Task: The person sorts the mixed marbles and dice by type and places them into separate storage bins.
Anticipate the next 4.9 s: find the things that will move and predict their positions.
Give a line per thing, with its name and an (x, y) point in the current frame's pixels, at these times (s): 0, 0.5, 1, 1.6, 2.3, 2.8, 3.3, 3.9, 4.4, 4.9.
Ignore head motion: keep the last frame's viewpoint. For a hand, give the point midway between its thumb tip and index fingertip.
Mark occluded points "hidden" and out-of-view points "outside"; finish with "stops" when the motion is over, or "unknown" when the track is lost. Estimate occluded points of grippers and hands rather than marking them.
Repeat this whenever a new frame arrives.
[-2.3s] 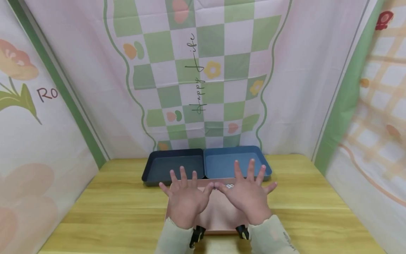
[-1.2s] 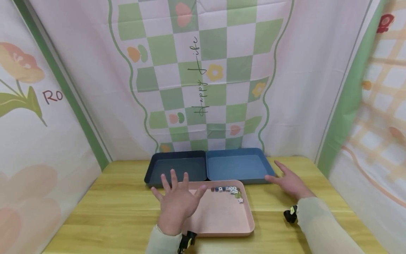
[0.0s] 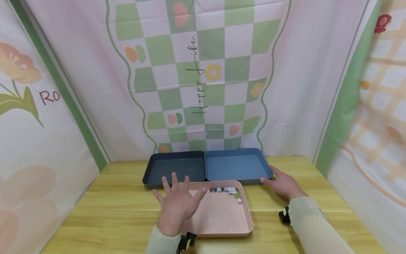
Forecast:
dark glass marble: (211, 190) (211, 190) (211, 190) (211, 190) (211, 190) (211, 190) (211, 189) (209, 191) (210, 182) (195, 167)
left hand: (205, 183) (200, 183) (209, 185) (216, 184) (222, 191) (220, 191) (219, 191) (218, 192) (219, 183) (204, 167)

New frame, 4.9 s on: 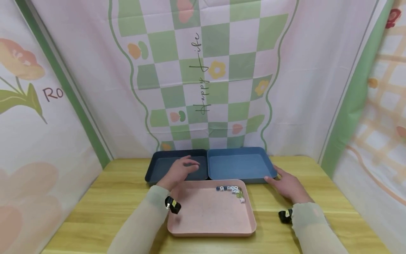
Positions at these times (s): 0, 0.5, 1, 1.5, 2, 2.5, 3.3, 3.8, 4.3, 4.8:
dark glass marble: (198, 166) (179, 156) (176, 160) (179, 161) hidden hidden hidden (182, 163) stops
left hand: (207, 166) (188, 155) (184, 158) (187, 159) (187, 158) (189, 158) (208, 160) (224, 174) (228, 184) (229, 187)

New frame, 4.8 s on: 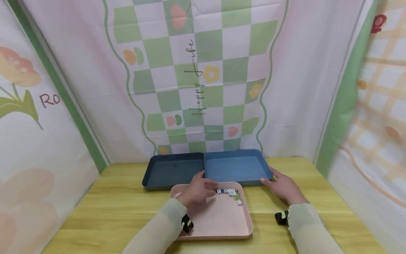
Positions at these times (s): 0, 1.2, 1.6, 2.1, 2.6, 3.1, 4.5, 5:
dark blue marble: (215, 191) (214, 191) (214, 192) (215, 192) (215, 191) (215, 191) (207, 178) (196, 169)
left hand: (225, 190) (221, 195) (221, 195) (222, 196) (223, 194) (224, 192) (217, 178) (205, 168)

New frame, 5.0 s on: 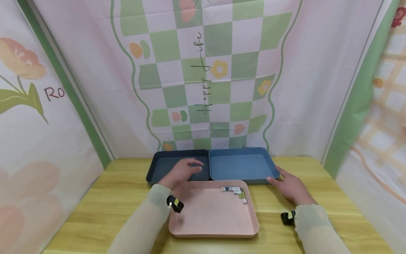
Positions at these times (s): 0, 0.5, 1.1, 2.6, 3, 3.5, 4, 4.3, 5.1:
dark blue marble: (202, 167) (180, 158) (177, 160) hidden hidden (183, 164) stops
left hand: (211, 166) (190, 158) (187, 160) (190, 159) (206, 156) (229, 171) (233, 186) (232, 188) (229, 193)

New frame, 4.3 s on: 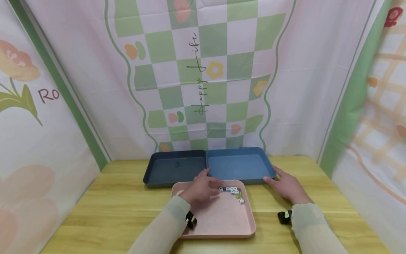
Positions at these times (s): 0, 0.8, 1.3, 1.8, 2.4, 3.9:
small white die: (221, 189) (217, 192) (217, 191) (217, 192) (217, 192) (215, 158)
left hand: (229, 188) (226, 193) (226, 196) (226, 197) (227, 195) (225, 157)

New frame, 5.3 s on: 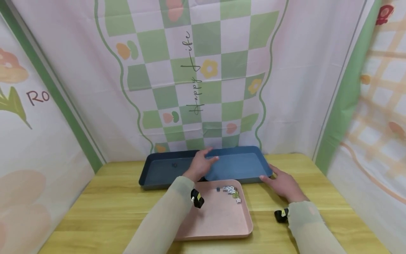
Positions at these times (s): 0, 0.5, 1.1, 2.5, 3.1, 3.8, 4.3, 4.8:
blue glass marble: (218, 189) (218, 189) (218, 189) (216, 191) (215, 190) (218, 182) (214, 172) (191, 157)
left hand: (224, 152) (230, 175) (227, 188) (223, 191) (224, 192) (227, 183) (223, 173) (201, 158)

